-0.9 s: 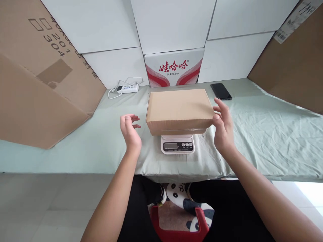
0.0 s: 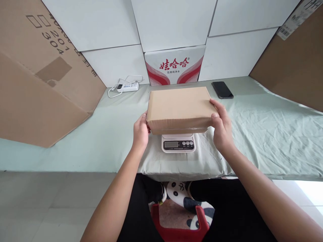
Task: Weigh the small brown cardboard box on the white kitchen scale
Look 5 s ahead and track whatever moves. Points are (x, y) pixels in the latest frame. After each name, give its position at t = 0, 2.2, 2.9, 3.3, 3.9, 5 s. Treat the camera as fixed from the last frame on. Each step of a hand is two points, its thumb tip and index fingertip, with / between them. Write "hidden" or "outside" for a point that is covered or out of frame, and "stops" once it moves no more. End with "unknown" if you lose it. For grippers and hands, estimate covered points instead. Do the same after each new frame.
small brown cardboard box: (181, 110) (176, 94) (177, 94) (176, 94) (180, 110) (179, 111)
left hand: (147, 111)/(150, 123) (149, 103)/(149, 99) (149, 101)/(157, 97) (138, 104)/(149, 106) (138, 114)/(142, 127) (137, 111)/(143, 123)
right hand: (212, 112)/(208, 101) (201, 95)/(200, 90) (194, 99)/(192, 93) (195, 103)/(205, 84) (207, 122)/(213, 105) (205, 123)/(210, 108)

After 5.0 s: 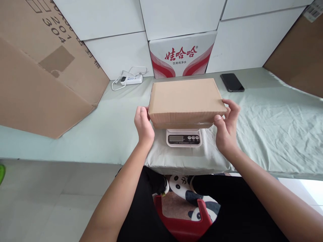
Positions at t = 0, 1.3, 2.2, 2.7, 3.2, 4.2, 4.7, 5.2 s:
small brown cardboard box: (186, 104) (186, 103) (186, 103) (186, 103) (186, 103) (186, 103) (186, 103) (188, 88)
left hand: (142, 103)/(147, 115) (130, 102)/(143, 109) (128, 100)/(143, 116) (132, 100)/(141, 119) (136, 101)/(142, 119) (141, 101)/(145, 118) (151, 106)/(146, 119) (150, 98)/(151, 111)
right hand: (214, 117)/(220, 101) (229, 110)/(229, 98) (228, 108)/(226, 97) (229, 107)/(226, 96) (229, 106)/(225, 97) (229, 107)/(222, 99) (224, 108)/(218, 102) (211, 101)/(220, 91)

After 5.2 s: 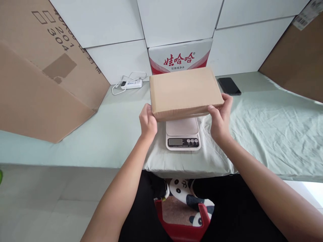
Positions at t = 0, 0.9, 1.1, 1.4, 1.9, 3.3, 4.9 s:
small brown cardboard box: (186, 93) (182, 90) (183, 90) (183, 90) (188, 102) (185, 109) (185, 86)
right hand: (209, 105)/(217, 96) (196, 94)/(202, 84) (198, 96)/(205, 85) (200, 97)/(207, 82) (213, 114)/(220, 95) (233, 113)/(231, 102) (226, 97)/(211, 87)

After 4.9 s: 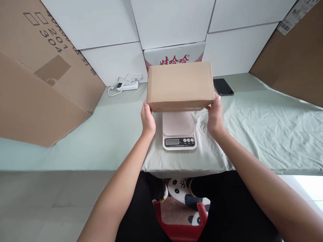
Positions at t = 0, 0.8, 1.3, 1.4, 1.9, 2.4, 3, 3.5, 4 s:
small brown cardboard box: (180, 87) (178, 93) (177, 91) (177, 87) (181, 99) (181, 107) stops
left hand: (144, 99)/(154, 99) (147, 99)/(155, 95) (147, 97)/(158, 94) (146, 96)/(157, 93) (139, 107)/(149, 109) (134, 109)/(146, 118) (134, 108)/(147, 117) (131, 107)/(146, 115) (127, 107)/(144, 112)
right hand: (219, 97)/(204, 88) (202, 96)/(198, 91) (199, 96)/(201, 84) (201, 96)/(204, 81) (216, 104)/(210, 97) (220, 108)/(213, 107) (216, 109)/(214, 107) (221, 107)/(219, 106) (231, 99)/(226, 105)

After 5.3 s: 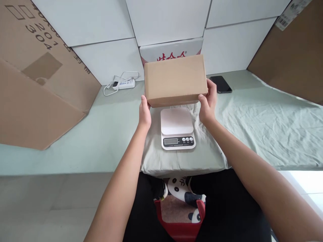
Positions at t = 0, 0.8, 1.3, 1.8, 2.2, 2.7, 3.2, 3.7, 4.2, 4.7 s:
small brown cardboard box: (176, 81) (176, 91) (177, 83) (178, 96) (179, 100) (180, 104) stops
left hand: (139, 92)/(153, 90) (143, 95)/(156, 94) (141, 95)/(152, 90) (135, 106)/(143, 112) (137, 110)/(151, 101) (137, 113)/(152, 103) (139, 113)/(151, 105) (139, 113)/(151, 106) (132, 110)/(144, 105) (128, 110)/(142, 104)
right hand: (199, 93)/(201, 81) (197, 92)/(198, 85) (202, 88)/(206, 73) (210, 101)/(205, 86) (214, 103)/(208, 87) (214, 107)/(206, 92) (212, 108)/(206, 94) (211, 108)/(206, 94) (226, 102)/(219, 89) (226, 100)/(215, 98)

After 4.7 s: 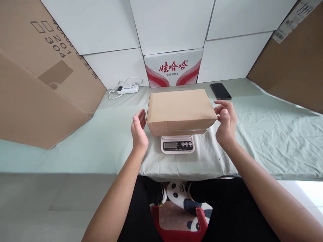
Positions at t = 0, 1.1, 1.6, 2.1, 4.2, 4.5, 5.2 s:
right hand: (223, 108)/(213, 105) (223, 106)/(211, 108) (220, 106)/(210, 111) (219, 106)/(209, 113) unknown

